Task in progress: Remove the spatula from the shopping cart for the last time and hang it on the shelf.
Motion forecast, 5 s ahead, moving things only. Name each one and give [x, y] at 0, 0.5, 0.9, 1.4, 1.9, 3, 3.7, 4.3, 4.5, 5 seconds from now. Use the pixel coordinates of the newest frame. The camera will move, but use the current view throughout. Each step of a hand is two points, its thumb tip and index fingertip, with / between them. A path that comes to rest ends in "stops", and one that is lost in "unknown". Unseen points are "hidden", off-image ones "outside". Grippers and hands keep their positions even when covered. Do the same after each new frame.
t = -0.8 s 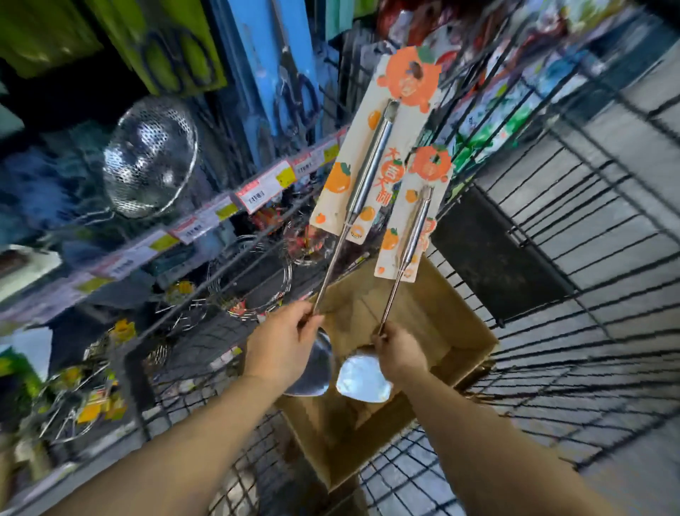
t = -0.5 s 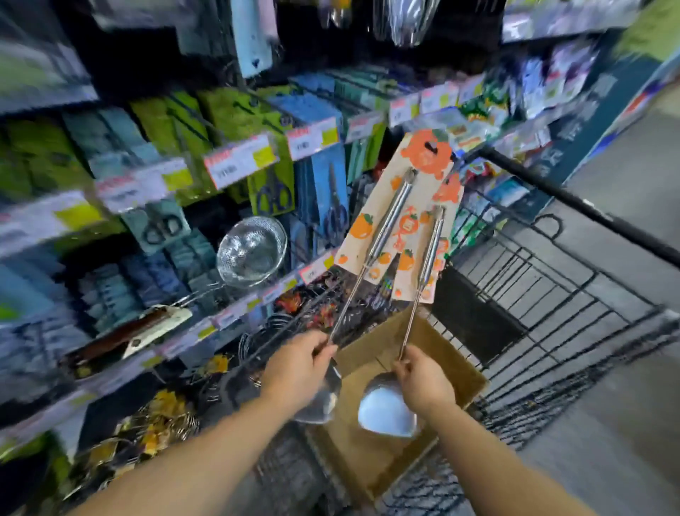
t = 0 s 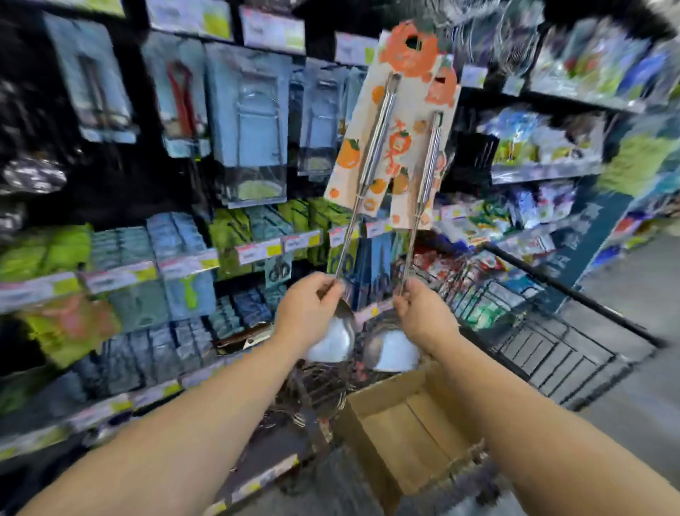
steel spatula with orange-print card: [358, 202] outside hidden hidden hidden hidden hidden hidden hidden hidden
steel spatula with orange-print card: [418, 218] outside hidden hidden hidden hidden hidden hidden hidden hidden
left hand: [341, 281]/[339, 289] outside unknown
right hand: [396, 293]/[401, 299] outside unknown

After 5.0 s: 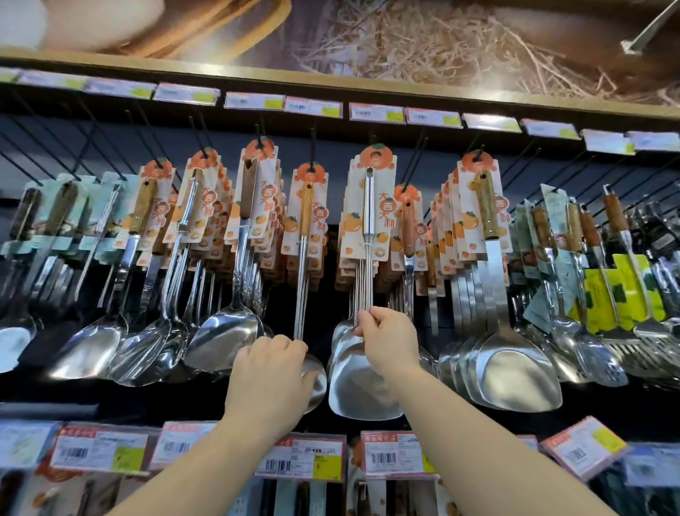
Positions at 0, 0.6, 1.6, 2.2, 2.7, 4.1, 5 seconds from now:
steel spatula with orange-print card: [369, 277] [369, 257] [368, 266] [374, 262] [367, 261] [377, 261] [365, 235]
left hand: [320, 362]/[308, 345] [310, 386]/[300, 365] [320, 374]/[311, 357] [344, 360]/[332, 380] [330, 358]/[323, 380] [344, 389]/[328, 369] outside
right hand: [365, 309]/[364, 335] [368, 285]/[363, 308] [366, 300]/[375, 326] [394, 340]/[407, 324] [380, 350]/[375, 354] [397, 383]/[406, 353] outside

